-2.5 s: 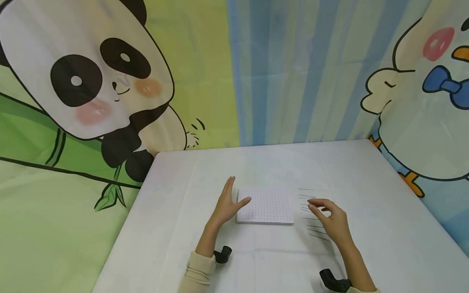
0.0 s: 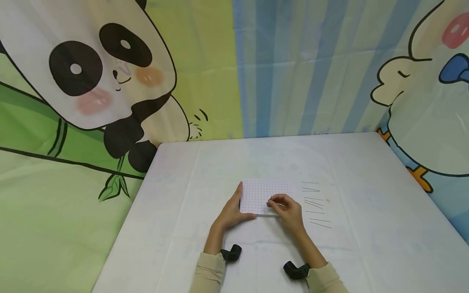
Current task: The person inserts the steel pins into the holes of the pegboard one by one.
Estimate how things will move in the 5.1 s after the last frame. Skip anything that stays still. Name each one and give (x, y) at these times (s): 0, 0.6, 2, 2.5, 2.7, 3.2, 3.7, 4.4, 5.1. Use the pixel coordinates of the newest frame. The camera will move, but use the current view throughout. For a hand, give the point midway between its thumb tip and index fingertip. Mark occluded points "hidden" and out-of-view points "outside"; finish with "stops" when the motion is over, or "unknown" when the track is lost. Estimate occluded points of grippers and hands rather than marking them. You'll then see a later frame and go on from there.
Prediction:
thin steel pin: (321, 225) (321, 225) (321, 225) (321, 225) (318, 223) (316, 223) (308, 199) (264, 201) (263, 205)
right hand: (270, 203) (263, 209) (286, 209) (316, 220) (317, 224) (316, 224) (307, 199) (265, 201) (263, 206)

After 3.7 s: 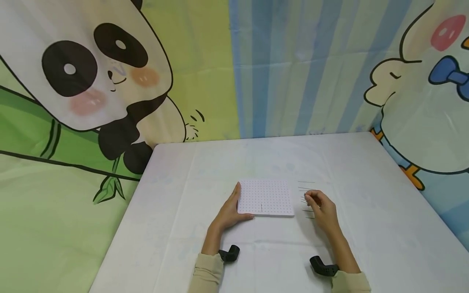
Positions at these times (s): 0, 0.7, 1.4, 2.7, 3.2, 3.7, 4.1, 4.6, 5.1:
thin steel pin: (306, 198) (262, 201) (261, 205) stops
thin steel pin: (311, 218) (311, 218) (311, 218) (311, 218) (311, 218) (313, 218) (313, 219) (306, 208) (276, 197)
right hand: (304, 198) (263, 201) (260, 206) (288, 204) (316, 216) (313, 219) (313, 220) (306, 208) (276, 192)

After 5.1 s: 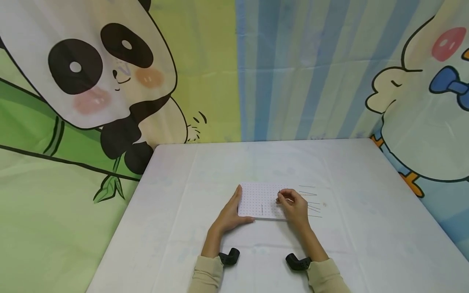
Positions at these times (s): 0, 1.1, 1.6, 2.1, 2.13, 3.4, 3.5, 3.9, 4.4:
thin steel pin: (278, 199) (262, 204) stops
right hand: (278, 196) (261, 205) (261, 205) (261, 205) (261, 205) (303, 209) (306, 211) (307, 216) (307, 216)

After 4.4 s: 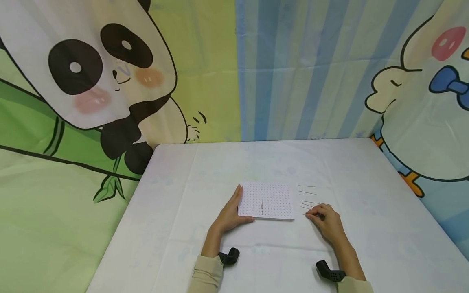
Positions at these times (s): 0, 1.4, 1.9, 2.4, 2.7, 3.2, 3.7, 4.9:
thin steel pin: (308, 215) (263, 199) stops
right hand: (307, 216) (264, 197) (262, 199) (260, 201) (260, 201) (261, 202) (265, 201) (306, 206)

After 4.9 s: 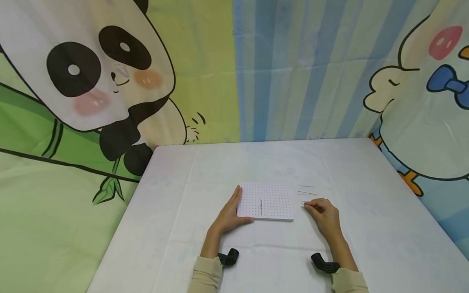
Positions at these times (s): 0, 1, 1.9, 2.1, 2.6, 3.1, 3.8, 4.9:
thin steel pin: (307, 208) (305, 207) (297, 193) (288, 189) (266, 193) (262, 197) stops
right hand: (305, 206) (304, 209) (297, 194) (288, 190) (266, 194) (261, 197) stops

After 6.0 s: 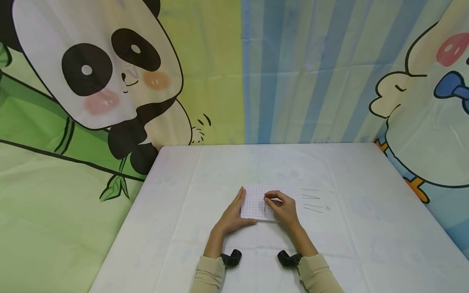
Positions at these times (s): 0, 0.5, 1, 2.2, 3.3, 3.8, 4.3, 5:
thin steel pin: (314, 210) (314, 210) (314, 210) (309, 209) (298, 196) (277, 195) (265, 197) (265, 197)
right hand: (264, 198) (288, 197) (310, 204) (308, 210) (299, 193) (278, 191) (266, 196) (265, 197)

